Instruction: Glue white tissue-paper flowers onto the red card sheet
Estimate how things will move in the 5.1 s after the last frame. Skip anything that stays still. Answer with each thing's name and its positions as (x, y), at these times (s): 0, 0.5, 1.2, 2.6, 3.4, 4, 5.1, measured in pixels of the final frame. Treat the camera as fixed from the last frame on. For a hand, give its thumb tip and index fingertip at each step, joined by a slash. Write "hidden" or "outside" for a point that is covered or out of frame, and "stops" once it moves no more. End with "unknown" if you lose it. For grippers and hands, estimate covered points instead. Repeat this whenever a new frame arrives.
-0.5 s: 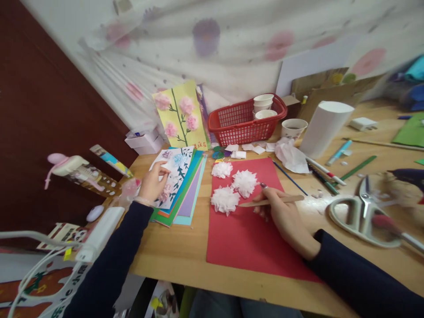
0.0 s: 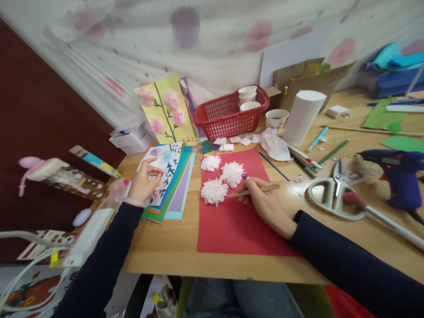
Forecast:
wooden craft stick: (253, 191) (248, 190) (249, 196) (246, 194) (247, 208) (243, 218) (248, 202)
small white tissue-paper square: (154, 178) (218, 215) (220, 211) (221, 212) (221, 208) (220, 203) hidden
left hand: (162, 174)/(158, 160) (212, 212)/(217, 189) (217, 199)/(220, 179) (218, 221)/(222, 217) (213, 205)/(213, 208) (214, 223)/(201, 181) (209, 213)/(213, 203)
right hand: (241, 174)/(242, 193) (233, 178)/(234, 193) (237, 182)/(242, 198) (230, 183)/(235, 198) (233, 195)/(243, 211) (224, 207)/(232, 220) (246, 204)/(233, 192)

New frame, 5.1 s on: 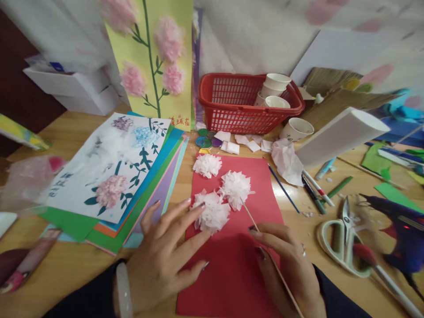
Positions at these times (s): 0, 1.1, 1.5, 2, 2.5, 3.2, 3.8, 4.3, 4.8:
wooden craft stick: (272, 258) (334, 253) (311, 230) (304, 239) (282, 197) (250, 179) (244, 181) (231, 173) (227, 176)
left hand: (201, 250)/(210, 235) (214, 223)/(225, 216) (219, 219)/(223, 200) (193, 198)/(201, 197) (211, 193)/(211, 196) (208, 246)/(199, 186) (215, 244)/(198, 186) (214, 241)/(196, 187) (213, 252)/(194, 186)
right hand: (262, 251)/(251, 236) (314, 221)/(288, 217) (304, 210)/(280, 214) (303, 229)/(265, 221) (280, 177)/(265, 201) (252, 162)/(243, 186) (237, 165)/(237, 191) (222, 162)/(229, 181) (216, 166)/(227, 185)

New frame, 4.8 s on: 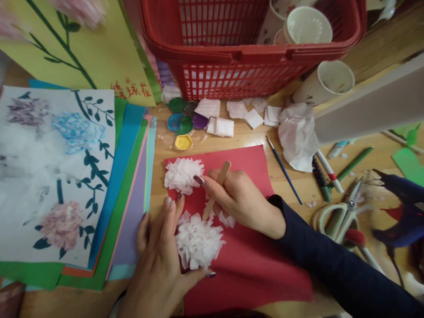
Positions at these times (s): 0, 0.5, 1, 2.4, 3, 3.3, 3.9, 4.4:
wooden craft stick: (217, 190) (219, 191) (219, 191) (239, 230) (227, 220) (222, 205) (231, 237) (229, 225)
left hand: (208, 258)/(173, 206) (195, 242)/(180, 203) (192, 245)/(184, 205) (196, 243)/(188, 206) (195, 242)/(188, 205) (194, 243)/(191, 205) (194, 244)/(191, 206) (197, 243)/(192, 205)
right hand: (200, 176)/(218, 203) (211, 162)/(220, 192) (212, 163)/(220, 191) (268, 192)/(242, 204) (231, 194)/(227, 207) (222, 166)/(223, 191) (237, 233)/(232, 230) (237, 191)/(230, 210)

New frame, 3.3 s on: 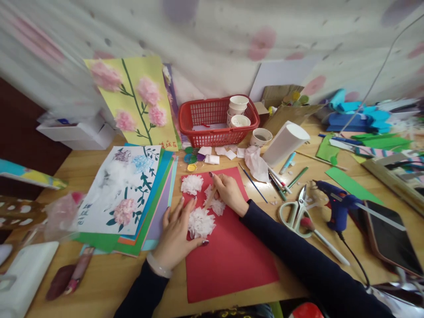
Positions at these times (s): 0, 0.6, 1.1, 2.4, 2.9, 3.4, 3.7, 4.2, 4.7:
wooden craft stick: (212, 194) (213, 199) (214, 198) (220, 193) (216, 196) (220, 194) (221, 202) (257, 219) (263, 223)
left hand: (197, 234)/(196, 200) (198, 234)/(196, 201) (200, 234)/(196, 201) (200, 234)/(196, 202) (200, 234)/(197, 201) (200, 234)/(196, 200) (187, 233)/(190, 212) (206, 227)/(209, 215) (207, 227)/(208, 212)
right hand: (210, 171)/(213, 189) (213, 188)/(216, 203) (213, 176)/(216, 194) (225, 167)/(225, 188) (218, 174)/(218, 193) (231, 163)/(228, 183) (233, 180)/(228, 196) (283, 226)/(262, 219) (283, 230)/(261, 224)

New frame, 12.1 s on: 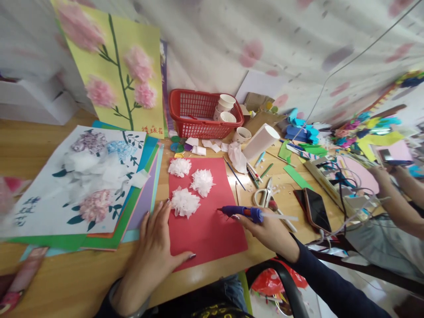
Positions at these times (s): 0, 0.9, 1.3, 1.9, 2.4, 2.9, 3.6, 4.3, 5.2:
right hand: (235, 214)/(229, 212) (233, 213)/(229, 214) (233, 214)/(235, 221) (235, 215)/(235, 204) (234, 215)/(235, 204) (236, 216)/(237, 211) (236, 216)/(241, 214) (233, 213)/(240, 224) (230, 212)/(239, 223)

